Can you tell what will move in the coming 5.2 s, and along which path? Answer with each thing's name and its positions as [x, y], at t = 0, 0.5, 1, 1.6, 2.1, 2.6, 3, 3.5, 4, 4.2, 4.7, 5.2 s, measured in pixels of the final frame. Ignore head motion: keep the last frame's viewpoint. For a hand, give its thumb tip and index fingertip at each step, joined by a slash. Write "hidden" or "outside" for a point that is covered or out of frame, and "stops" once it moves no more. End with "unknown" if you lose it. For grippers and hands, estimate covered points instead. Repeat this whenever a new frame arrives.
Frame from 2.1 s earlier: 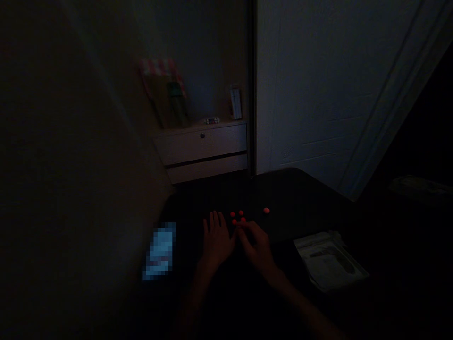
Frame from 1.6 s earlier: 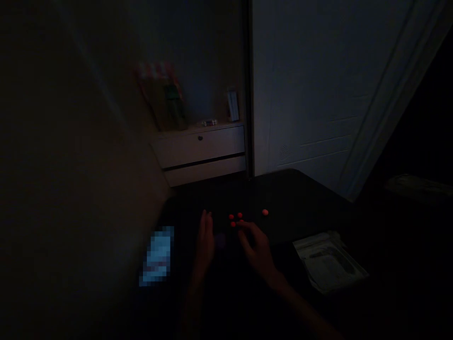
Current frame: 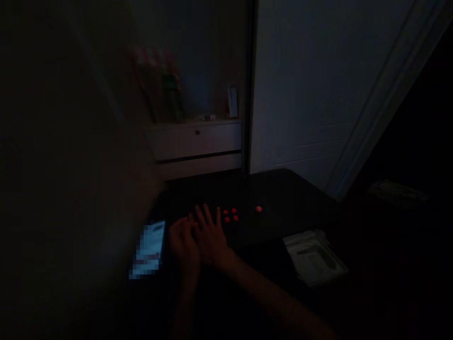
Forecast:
left hand: [185, 221]/[186, 221] [186, 222]/[187, 222] [191, 222]/[189, 220] [208, 226]/[208, 220] [211, 228]/[208, 220] [213, 227]/[211, 226] [212, 228]/[212, 224] [215, 231]/[215, 230] [213, 231]/[213, 231] [211, 227]/[212, 228] [213, 229]/[215, 223] [215, 233]/[216, 226]
right hand: [188, 239]/[189, 215] [192, 242]/[192, 220] [194, 237]/[196, 216] [221, 225]/[213, 223] [214, 239]/[213, 223] [220, 231]/[213, 222] [223, 228]/[217, 224] [224, 229]/[217, 228] [222, 230]/[217, 225] stops

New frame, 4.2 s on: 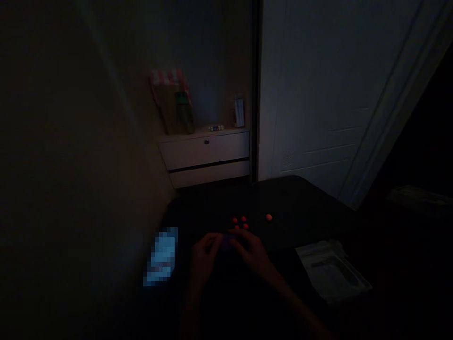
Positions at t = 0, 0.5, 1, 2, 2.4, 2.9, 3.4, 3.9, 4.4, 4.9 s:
flat purple clay piece: [226, 243] [228, 239] [228, 241] [230, 238] [231, 237] [231, 234] [231, 235] [231, 236] [230, 233] [233, 233]
left hand: [221, 236]/[223, 237] [223, 238]/[225, 231] [225, 241]/[226, 235] [226, 241]/[227, 231] [229, 241]/[229, 233] [231, 233]/[229, 231] [229, 235]/[228, 231] [229, 234]/[230, 230] [228, 233]/[227, 229] [233, 235]/[230, 226]
right hand: [232, 240]/[228, 232] [232, 239]/[229, 233] [232, 238]/[228, 233] [234, 236]/[231, 230] [234, 233]/[231, 229] [234, 235]/[231, 227] [238, 234]/[226, 226] [239, 231]/[225, 229] [234, 235]/[228, 227] [235, 233]/[233, 230]

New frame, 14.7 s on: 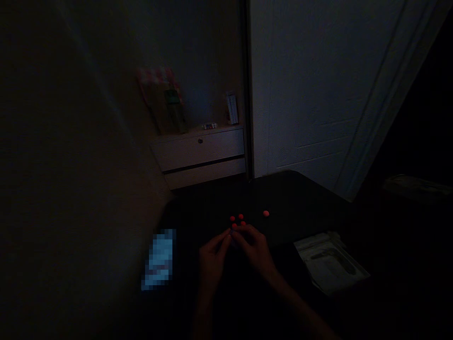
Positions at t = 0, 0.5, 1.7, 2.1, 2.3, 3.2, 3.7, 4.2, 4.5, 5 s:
left hand: [231, 237]/[231, 231] [231, 237]/[230, 231] [218, 232]/[215, 227] [223, 234]/[222, 230] [224, 236]/[228, 231] [230, 240]/[234, 230] [227, 237]/[229, 230] [227, 236]/[227, 231] [227, 238]/[226, 233] [226, 235]/[222, 229]

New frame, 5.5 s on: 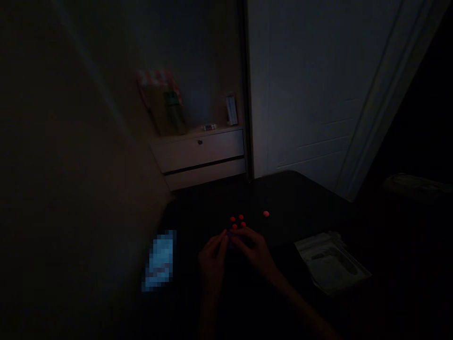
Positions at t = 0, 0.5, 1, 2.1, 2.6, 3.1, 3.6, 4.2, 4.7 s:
right hand: [232, 238]/[229, 233] [232, 236]/[231, 231] [233, 236]/[231, 231] [232, 235]/[230, 234] [236, 231]/[235, 222] [234, 233]/[232, 229] [235, 233]/[235, 224] stops

